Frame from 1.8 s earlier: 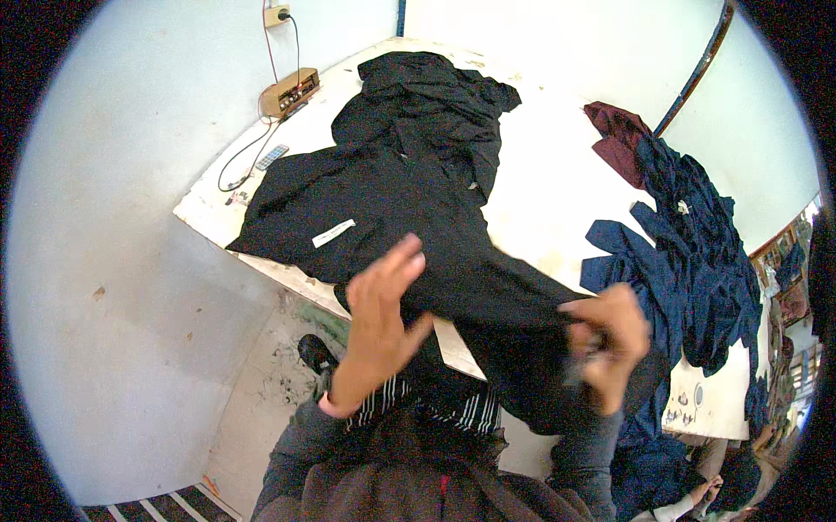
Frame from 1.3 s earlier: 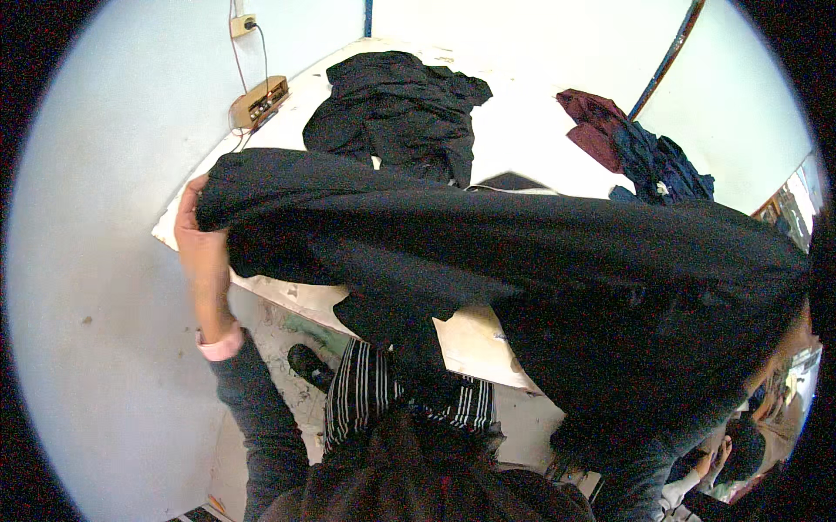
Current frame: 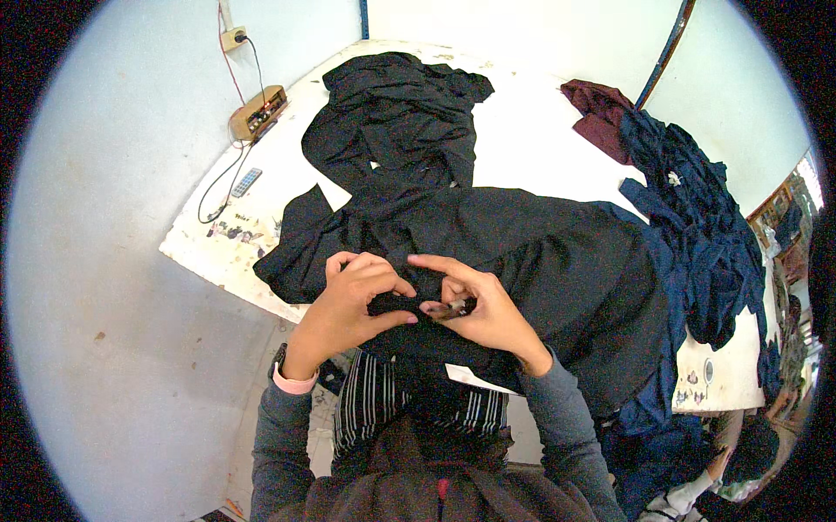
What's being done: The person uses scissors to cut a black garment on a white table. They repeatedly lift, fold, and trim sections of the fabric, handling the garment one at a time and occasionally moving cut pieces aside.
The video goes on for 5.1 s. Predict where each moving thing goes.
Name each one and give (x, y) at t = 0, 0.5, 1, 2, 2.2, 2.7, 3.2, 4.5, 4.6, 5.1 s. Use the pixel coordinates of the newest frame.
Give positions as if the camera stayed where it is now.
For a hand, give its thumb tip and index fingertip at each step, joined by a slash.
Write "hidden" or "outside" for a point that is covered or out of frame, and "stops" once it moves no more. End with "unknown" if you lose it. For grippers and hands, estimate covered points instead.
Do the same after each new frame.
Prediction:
black shirt: (490, 274) (478, 279) (475, 283) (463, 292) (462, 295) (446, 295) (444, 298) (451, 291) (456, 298) (469, 310)
thread snip scissors: (451, 309) (456, 309) (449, 323) (411, 330) (422, 328) (425, 338) (411, 359) (405, 388) (411, 400) (416, 413)
left hand: (411, 322)/(405, 297) (399, 312)/(385, 305) (398, 337)/(382, 328) (367, 339)/(361, 335) (289, 338)/(288, 336) (346, 362)/(323, 351) (358, 364)/(350, 361) (336, 344)/(314, 323) (346, 340)/(324, 316) (378, 304)/(357, 274)
right hand: (429, 309)/(420, 275) (442, 324)/(455, 296) (436, 337)/(449, 313) (412, 337)/(426, 329) (424, 335)/(437, 330) (412, 349)/(426, 330) (408, 371)/(413, 353) (412, 392)/(404, 379) (417, 405)/(409, 391) (425, 419)/(418, 404)

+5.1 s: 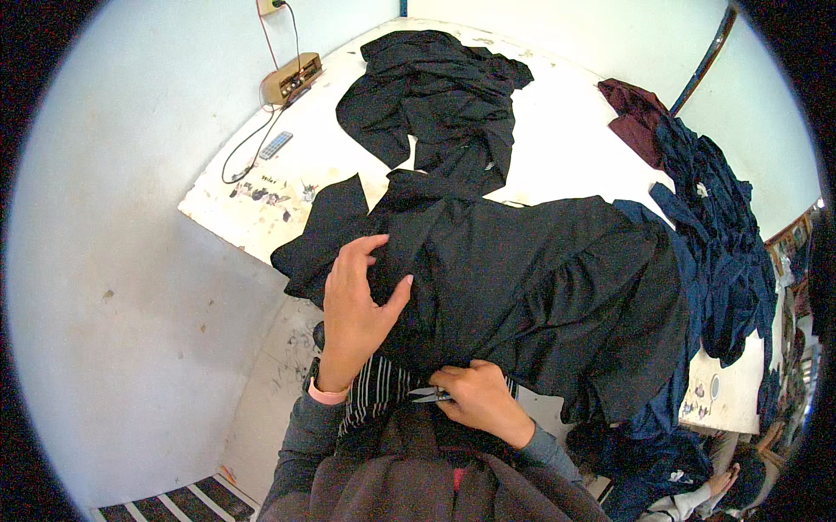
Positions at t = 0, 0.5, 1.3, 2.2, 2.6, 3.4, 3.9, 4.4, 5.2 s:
black shirt: (496, 294) (500, 292) (499, 292) (502, 305) (505, 297) (510, 305) (516, 315) stops
thread snip scissors: (432, 394) (427, 392) (431, 394) (476, 296) (458, 297) (508, 232) (498, 283) (500, 276) (515, 215)
left hand: (410, 277)/(391, 244) (416, 270)/(412, 262) (424, 272)/(418, 260) (423, 271)/(413, 264) (382, 238)/(375, 238) (457, 254)/(439, 248) (442, 272)/(445, 266) (439, 277)/(449, 265) (430, 297)/(438, 295)
right hand: (441, 401)/(436, 384) (439, 398)/(435, 381) (438, 403)/(433, 380) (461, 300)/(475, 286) (445, 299)/(459, 292) (480, 241)/(483, 203) (474, 267)/(476, 255) (472, 278)/(490, 258) (494, 241)/(477, 183)

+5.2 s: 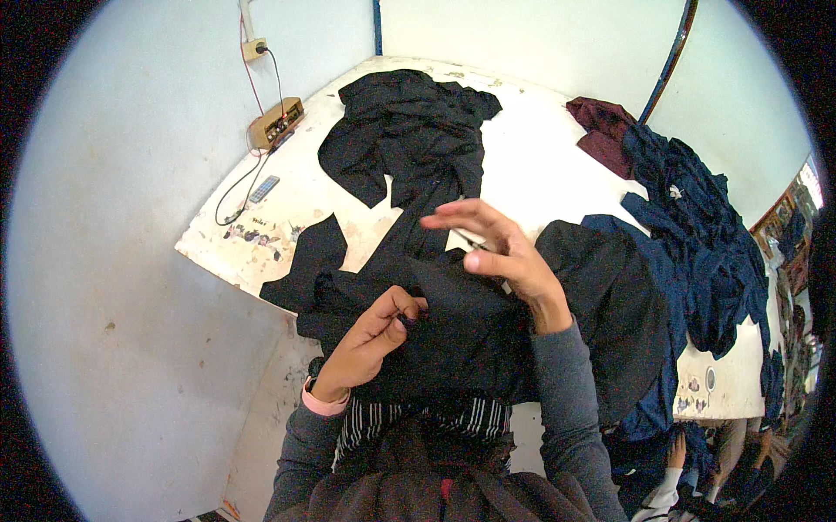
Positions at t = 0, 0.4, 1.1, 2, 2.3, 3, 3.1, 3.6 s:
black shirt: (483, 326) (479, 324) (478, 327) (467, 331) (465, 333) (458, 297) (465, 288) (513, 271)
thread snip scissors: (475, 241) (482, 244) (467, 371) (516, 348) (461, 372) (667, 242) (682, 228) (727, 183)
left hand: (404, 320)/(413, 318) (401, 301)/(392, 280) (409, 316)/(383, 305) (411, 340)/(392, 325) (418, 338)/(400, 326) (267, 279)/(274, 272) (262, 264)/(270, 256) (210, 249)/(215, 238)
right hand: (457, 266)/(441, 217) (450, 277)/(452, 248) (445, 402)/(442, 351) (471, 354)/(479, 338) (448, 404)/(448, 327) (584, 187)/(583, 191) (611, 170)/(607, 170) (708, 177)/(704, 177)

